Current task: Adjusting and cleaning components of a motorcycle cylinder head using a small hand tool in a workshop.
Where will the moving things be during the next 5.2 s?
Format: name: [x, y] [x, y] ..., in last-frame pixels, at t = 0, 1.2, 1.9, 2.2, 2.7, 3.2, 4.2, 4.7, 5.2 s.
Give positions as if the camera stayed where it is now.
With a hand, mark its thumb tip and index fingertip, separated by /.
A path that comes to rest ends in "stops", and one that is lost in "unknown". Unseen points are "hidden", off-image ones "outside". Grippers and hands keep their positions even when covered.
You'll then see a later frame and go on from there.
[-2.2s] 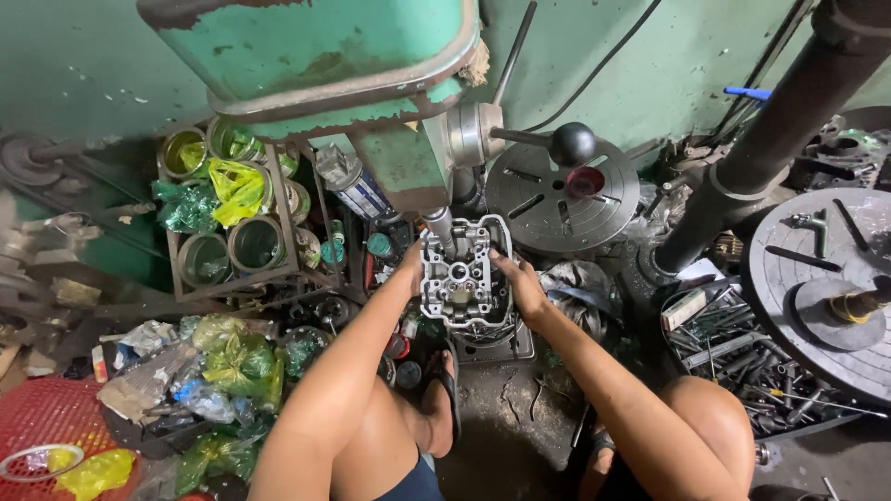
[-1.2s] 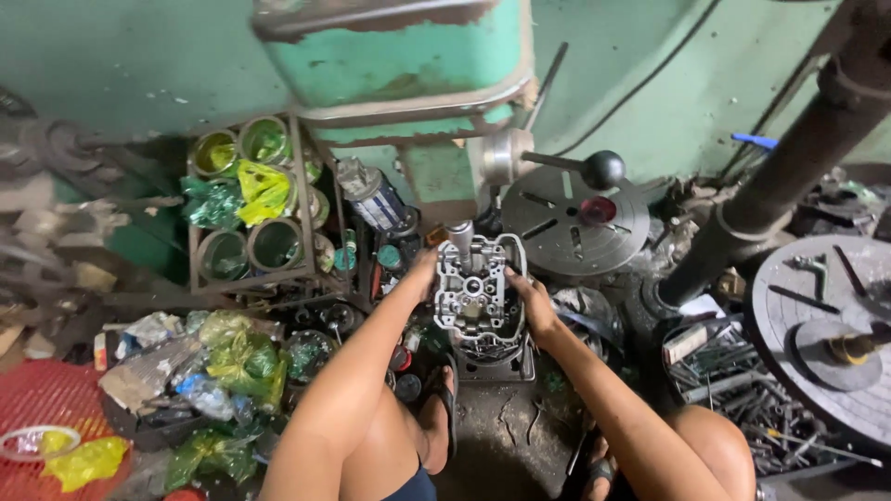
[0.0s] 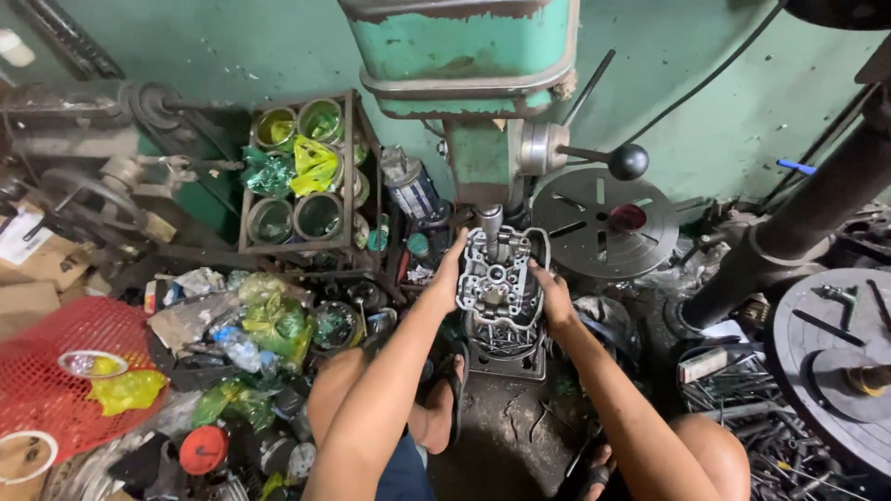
aluminium motorcycle cylinder head: [500, 274] [502, 276] [513, 274] [522, 277] [519, 273] [546, 270] [535, 267] [527, 265] [521, 264]
long steel hand wrench: hidden [535, 268] [582, 252] [542, 226] [542, 216] [484, 263] [549, 205] hidden hidden
left hand: [472, 231]/[490, 251] [477, 276]/[486, 284] [490, 275]/[497, 276] [492, 277]/[505, 272] [487, 265]/[493, 266] [517, 319]/[496, 305] [490, 264]/[490, 284] [480, 257]/[485, 269] [480, 258]/[489, 263]
right hand: [528, 261]/[529, 277] [527, 260]/[542, 279] [627, 221]/[590, 228] [576, 188]/[549, 208] [577, 167]/[562, 190] [430, 303]/[451, 292] [586, 138]/[589, 158] [613, 202]/[610, 208] [572, 199]/[573, 201]

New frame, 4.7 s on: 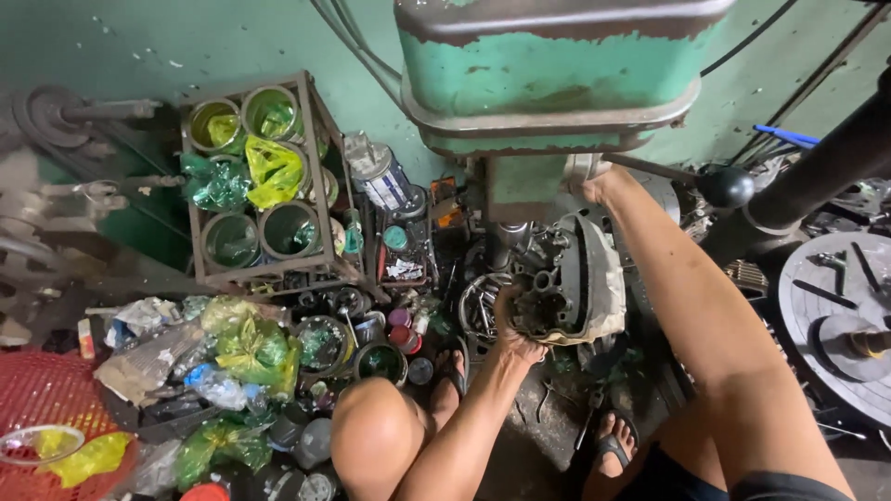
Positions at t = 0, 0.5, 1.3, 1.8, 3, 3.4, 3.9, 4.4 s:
aluminium motorcycle cylinder head: [564, 280] [565, 285] [570, 266] [565, 269] [570, 339] [572, 368] [572, 331] [544, 312]
long steel hand wrench: hidden hidden [508, 268] [499, 281] hidden hidden hidden [539, 388]
left hand: [509, 274]/[517, 288] [516, 280]/[528, 286] [517, 278]/[517, 294] [486, 285]/[492, 291] [537, 319]/[540, 326] [550, 317]/[544, 328] [497, 312]/[523, 310] [499, 309]/[506, 315]
right hand: [601, 178]/[597, 183] [569, 183]/[568, 184] [489, 331]/[483, 331] [463, 304]/[464, 306] [599, 290]/[615, 278] [605, 345]/[593, 337] [615, 343]/[600, 344] [576, 330]/[569, 336]

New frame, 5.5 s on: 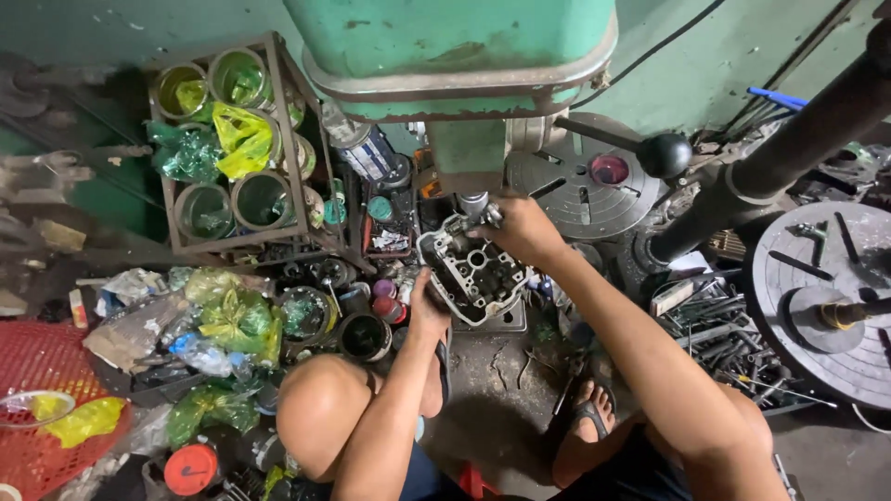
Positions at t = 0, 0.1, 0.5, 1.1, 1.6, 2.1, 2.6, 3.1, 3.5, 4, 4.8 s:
aluminium motorcycle cylinder head: [472, 270] [472, 268] [473, 268] [473, 269] [473, 267] [476, 266] [477, 266] [491, 253] [498, 244] [498, 247] [513, 249]
long steel hand wrench: [491, 218] [491, 217] [485, 216] [483, 218] [483, 217] [485, 218] [492, 217] [403, 250] [430, 218] [435, 215] [447, 200]
left hand: [429, 263]/[446, 258] [426, 260]/[444, 255] [428, 261]/[446, 254] [425, 257]/[443, 251] [426, 257]/[445, 251] [429, 261]/[445, 255] [430, 262]/[446, 259] [436, 259]/[446, 260] [401, 261]/[413, 261] [403, 268]/[418, 269] [440, 262]/[455, 261]
right hand: [472, 236]/[484, 209] [472, 238]/[483, 224] [474, 235]/[488, 232] [474, 234]/[487, 230] [474, 235]/[484, 226] [476, 236]/[490, 231] [486, 239]/[501, 231] [333, 297]/[335, 272] [370, 225]/[379, 224] [388, 206]/[396, 202] [405, 178]/[404, 162]

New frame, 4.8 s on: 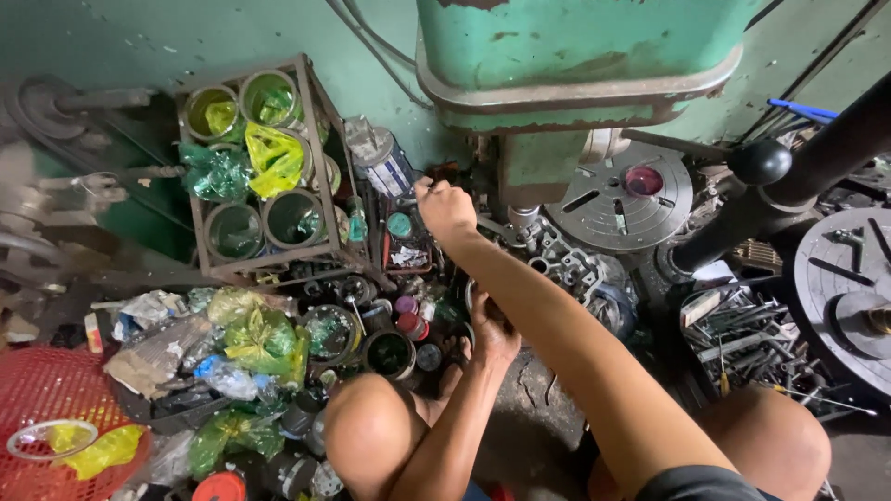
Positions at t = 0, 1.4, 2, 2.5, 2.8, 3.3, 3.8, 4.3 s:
aluminium motorcycle cylinder head: [554, 266] [534, 273] hidden hidden hidden [548, 287] [547, 288] [550, 279]
long steel hand wrench: [476, 218] [500, 295] [595, 219] [581, 192] [595, 183] [623, 166] [654, 291] [520, 306]
right hand: [434, 197]/[433, 181] [480, 337]/[485, 324] [603, 211]/[596, 218] [589, 157]/[585, 155] [530, 182]/[524, 180] [627, 142]/[630, 138] [625, 292]/[628, 292] [532, 346]/[511, 342]

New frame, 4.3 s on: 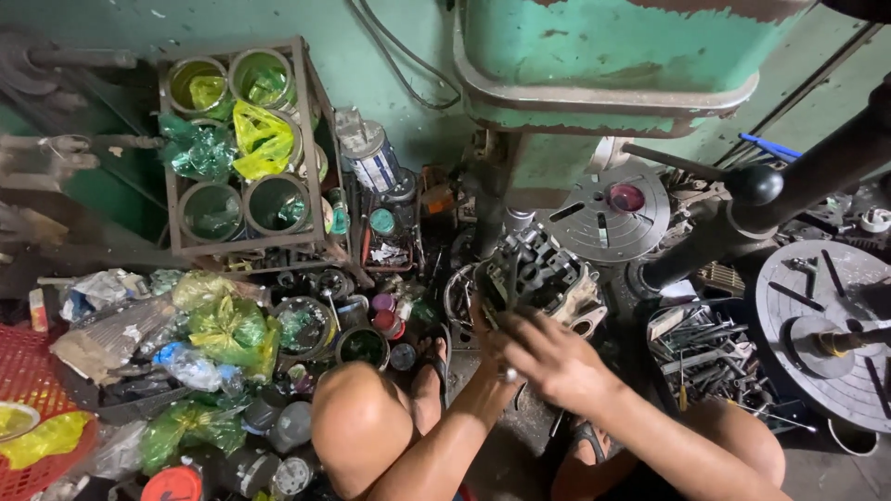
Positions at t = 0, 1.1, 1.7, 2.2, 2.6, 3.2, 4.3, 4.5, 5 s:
aluminium motorcycle cylinder head: [540, 283] [543, 288] [518, 280] [508, 276] [503, 277] [505, 276] [509, 276] [506, 275] [500, 270]
long steel hand wrench: [511, 306] [572, 207] [633, 311] [596, 260] hidden hidden hidden hidden hidden
left hand: [475, 290]/[534, 282] [475, 278]/[520, 260] [467, 278]/[492, 276] [458, 266]/[482, 264] [453, 268]/[477, 266] [440, 203]/[420, 199] [471, 189]/[459, 209] [484, 207]/[489, 235] [482, 215]/[489, 237]
right hand: [520, 346]/[501, 341] [609, 169]/[609, 181] [650, 308]/[655, 313] [583, 256]/[586, 276] [546, 264]/[554, 267] [534, 268]/[526, 278] [535, 273]/[526, 271] [533, 272]/[528, 268] [529, 270]/[522, 270]

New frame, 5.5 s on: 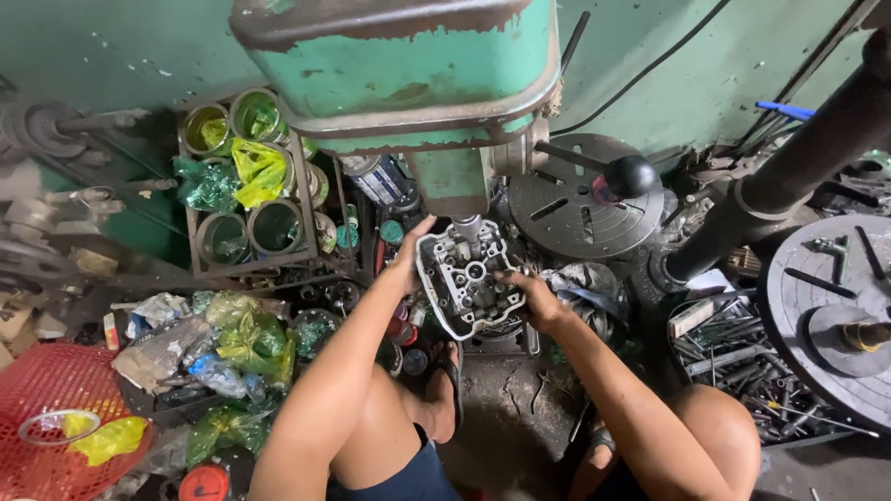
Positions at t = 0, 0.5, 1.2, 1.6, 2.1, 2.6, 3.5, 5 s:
left hand: [436, 213]/[455, 236] [448, 215]/[452, 235] [440, 221]/[442, 236] [441, 220]/[435, 233] stops
right hand: [491, 273]/[490, 267] [491, 268]/[492, 258] [491, 267]/[504, 252] stops

